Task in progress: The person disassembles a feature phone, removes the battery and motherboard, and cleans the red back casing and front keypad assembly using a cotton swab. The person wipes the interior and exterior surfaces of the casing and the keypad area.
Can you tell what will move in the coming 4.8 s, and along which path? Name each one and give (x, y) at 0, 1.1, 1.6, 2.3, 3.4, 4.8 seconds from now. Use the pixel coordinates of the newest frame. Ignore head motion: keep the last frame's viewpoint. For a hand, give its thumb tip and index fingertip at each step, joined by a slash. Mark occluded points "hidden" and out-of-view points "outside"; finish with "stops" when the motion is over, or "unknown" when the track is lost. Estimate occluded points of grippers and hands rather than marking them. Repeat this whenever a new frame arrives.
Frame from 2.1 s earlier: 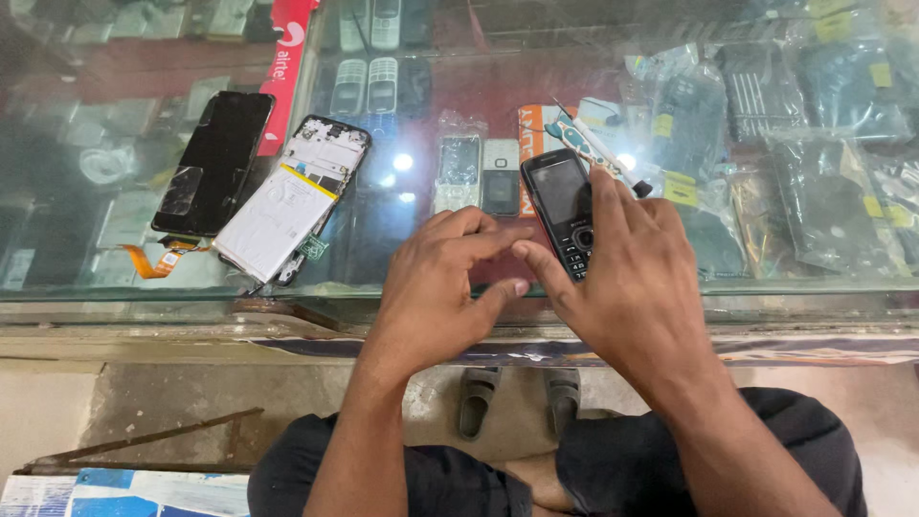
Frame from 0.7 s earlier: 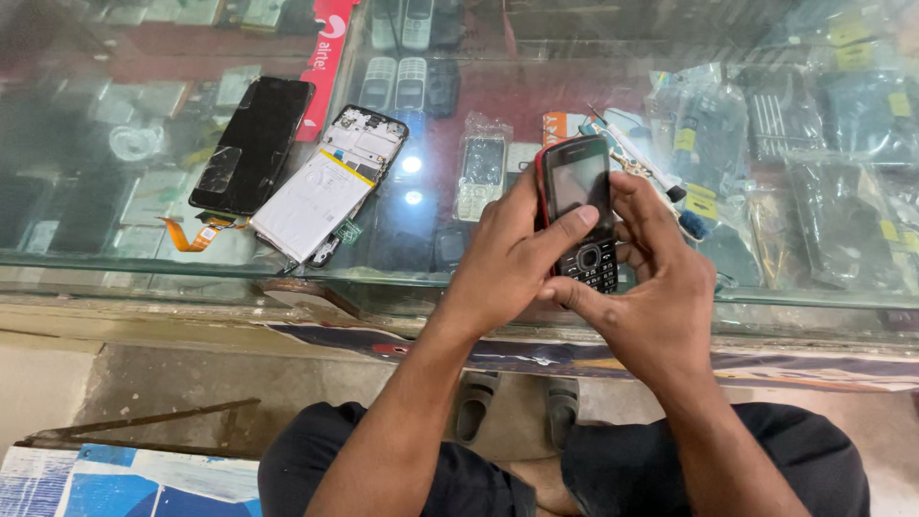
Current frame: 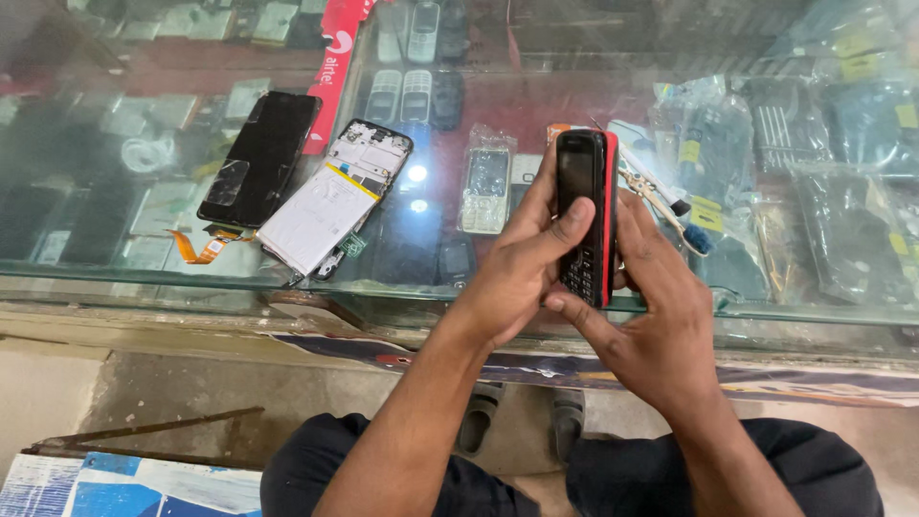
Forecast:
red phone back casing: (603, 215) (604, 241) (598, 245) (604, 244) (601, 242) (598, 249)
black phone front cover with keypad: (580, 215) (601, 245) (600, 249) (604, 246) (601, 243) (601, 251)
left hand: (581, 200)/(579, 138) (600, 209)/(607, 182) (587, 218)/(599, 189) (585, 209)/(604, 194) (580, 210)/(596, 188) (580, 213)/(595, 193)
right hand: (550, 296)/(619, 187) (608, 265)/(605, 259) (622, 256)/(605, 245) (623, 249)/(604, 239) stops

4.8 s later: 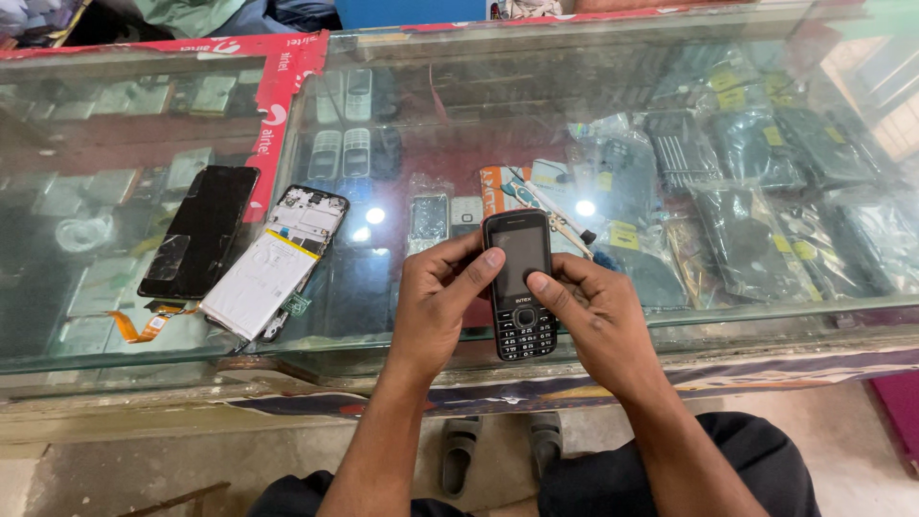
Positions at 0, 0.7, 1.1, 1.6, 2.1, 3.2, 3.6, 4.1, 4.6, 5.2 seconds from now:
red phone back casing: (518, 283) (519, 281) (519, 274) (519, 273) (520, 275) (518, 274) (513, 266) (520, 265) (517, 257) (537, 240)
black phone front cover with keypad: (521, 284) (519, 283) (514, 277) (514, 276) (516, 278) (513, 277) (516, 267) (520, 268) (506, 264) (516, 248)
left hand: (495, 254)/(510, 233) (496, 251)/(511, 234) (494, 247)/(509, 229) (493, 248)/(508, 226) (494, 253)/(509, 229) (492, 253)/(507, 230) (498, 249)/(498, 215) (509, 263)/(501, 191) (495, 241)/(481, 183) (554, 271)/(481, 191)
right hand: (534, 279)/(521, 275) (538, 277)/(527, 273) (533, 273)/(523, 269) (538, 274)/(525, 269) (537, 274)/(524, 270) (534, 272)/(521, 268) (499, 312)/(536, 215) (511, 305)/(540, 217) (509, 288)/(549, 203) (537, 293)/(553, 219)

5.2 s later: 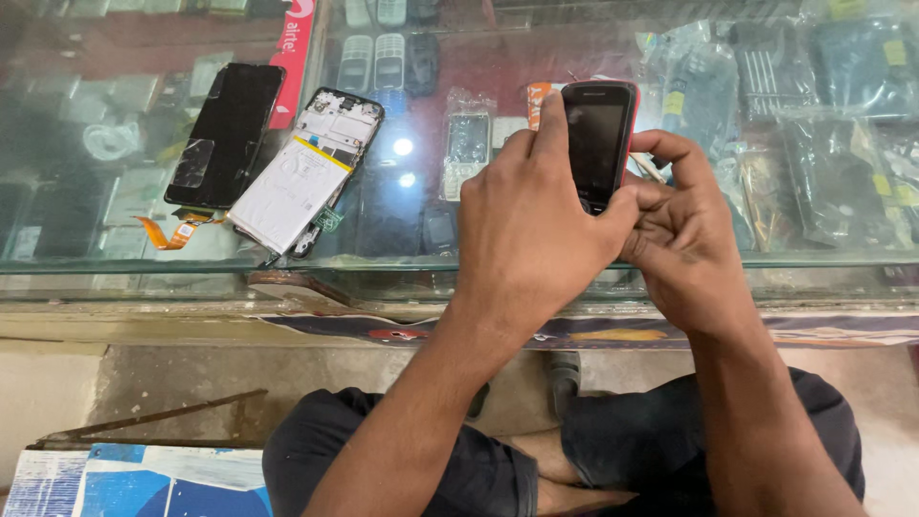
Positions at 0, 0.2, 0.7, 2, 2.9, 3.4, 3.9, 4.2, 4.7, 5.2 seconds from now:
red phone back casing: (605, 161) (595, 173) (600, 176) (608, 177) (618, 165) (624, 159) (628, 161) (627, 165) (606, 163) (571, 159)
black phone front cover with keypad: (592, 161) (585, 173) (557, 170) (504, 131) stops
phone motherboard with white-backed screen: hidden hidden (598, 181) (603, 178) (622, 167) (613, 164) (611, 179) (550, 177) (460, 172) (459, 175)
left hand: (622, 199)/(541, 99) (614, 193)/(567, 128) (570, 174)/(567, 151) (582, 206)/(593, 101) (587, 178)/(592, 167) (568, 213)/(562, 157) (561, 215)/(547, 177) (505, 214)/(488, 176) (435, 199)/(417, 172) (435, 200)/(424, 174)
right hand: (599, 225)/(627, 136) (611, 227)/(618, 138) (609, 218)/(615, 138) (616, 220)/(612, 150) (657, 179)/(630, 142) (652, 180)/(636, 138) (651, 183)/(635, 144) (658, 181)/(639, 137) (622, 188)/(619, 119) (628, 178)/(649, 123)

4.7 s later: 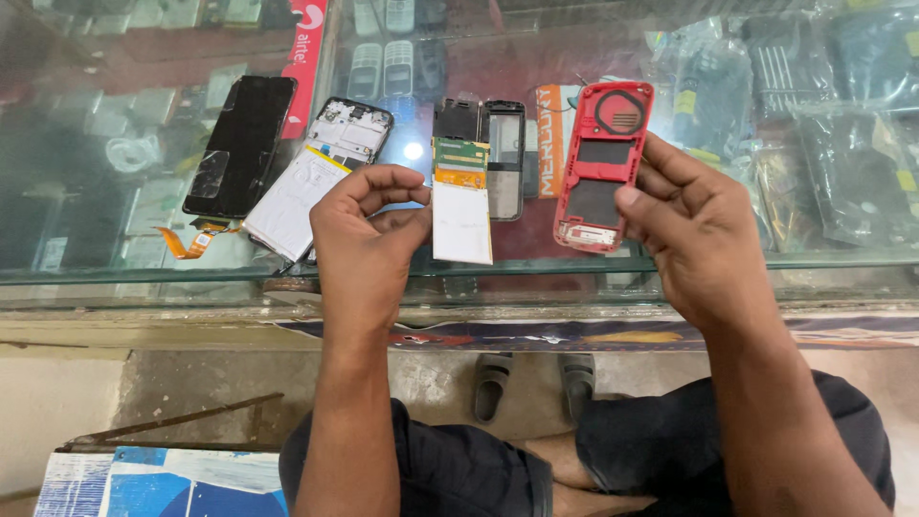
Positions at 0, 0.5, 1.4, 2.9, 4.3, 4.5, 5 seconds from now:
red phone back casing: (603, 167) (568, 163) (568, 163) (500, 216) (536, 185) (539, 192) (549, 203)
phone motherboard with white-backed screen: (459, 180) (458, 182) (629, 203) (589, 195) stops
cream cleaning toothbrush: hidden (614, 130) (684, 157) (655, 142) hidden (651, 443) (602, 199)
left hand: (438, 206)/(420, 180) (439, 206)/(427, 182) (601, 228)/(596, 210) (549, 268)/(505, 188) (497, 187)/(551, 153) (495, 164)/(570, 181) (500, 160)/(587, 181)
right hand: (623, 190)/(620, 122) (630, 180)/(649, 124) (696, 166)/(714, 156) (677, 169)/(684, 152) (677, 401)/(663, 355) (666, 425)/(654, 358) (649, 264)/(649, 214)

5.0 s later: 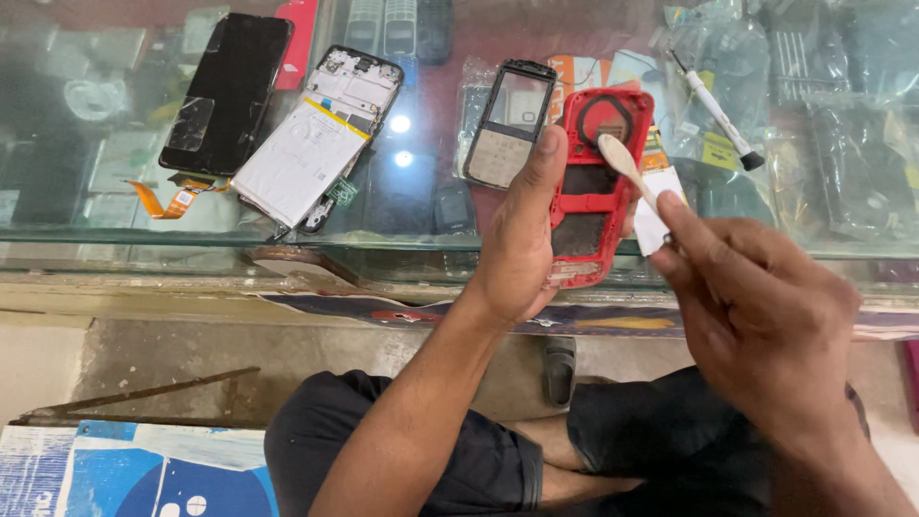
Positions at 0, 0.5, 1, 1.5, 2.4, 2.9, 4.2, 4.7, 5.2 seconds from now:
red phone back casing: (595, 187) (585, 195) (596, 193) (591, 197) (581, 202) (593, 211) (599, 212) (585, 207) (602, 213)
cream cleaning toothbrush: (642, 187) (623, 211) (651, 152) (664, 168) (667, 178) (662, 199) (680, 207) (663, 180) (676, 206)
left hand: (540, 137)/(623, 166) (532, 142)/(614, 153) (543, 145)/(621, 167) (479, 131)/(618, 124) (527, 132)/(624, 116) (547, 139)/(636, 119) (550, 153)/(639, 146) (529, 141)/(626, 127) (550, 145)/(644, 140)
right hand: (683, 258)/(694, 205) (677, 237)/(683, 184) (663, 234)/(662, 183) (669, 255)/(668, 200) (689, 265)/(688, 212) (697, 236)/(698, 180) (704, 276)/(700, 217) (703, 249)/(706, 196) (704, 257)/(701, 195)

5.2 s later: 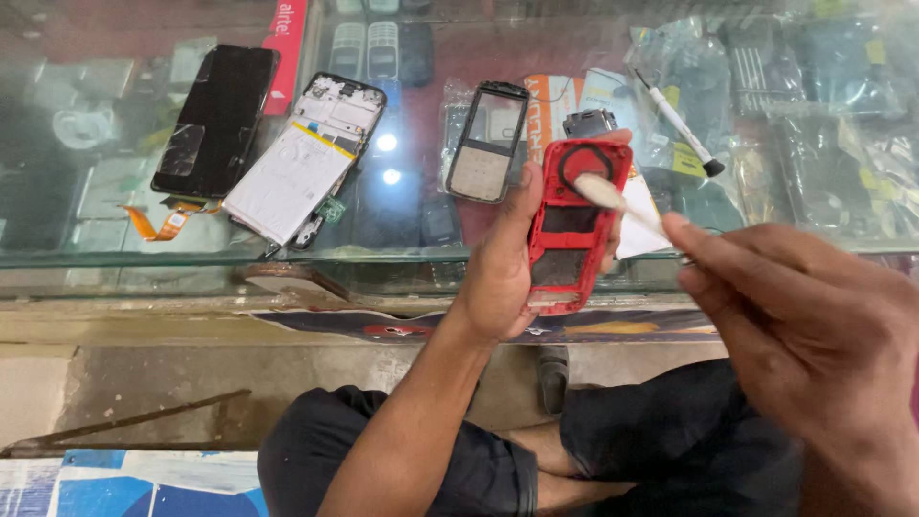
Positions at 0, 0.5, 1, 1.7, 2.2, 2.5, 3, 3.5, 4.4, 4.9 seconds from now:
red phone back casing: (574, 225) (578, 229) (572, 218) (555, 206) (550, 214) (559, 205) (523, 191) (507, 198) (523, 197) (522, 199)
cream cleaning toothbrush: (642, 217) (650, 216) (671, 196) (598, 343) (575, 286) (596, 265) (592, 285) (564, 316) (593, 301) (581, 273)
left hand: (522, 163)/(610, 156) (521, 169)/(612, 154) (527, 181)/(599, 151) (501, 169)/(576, 140) (488, 161)/(583, 135) (494, 163)/(596, 167) (445, 171)/(529, 115) (433, 174)/(520, 119) (440, 171)/(532, 125) (447, 180)/(531, 122)
right hand: (671, 263)/(663, 206) (682, 264)/(679, 214) (690, 288)/(686, 231) (629, 372)/(620, 327) (601, 321)/(602, 276) (610, 325)/(606, 281) (598, 353)/(596, 306) (610, 355)/(598, 311) (609, 324)/(609, 288) (604, 318)/(605, 281)

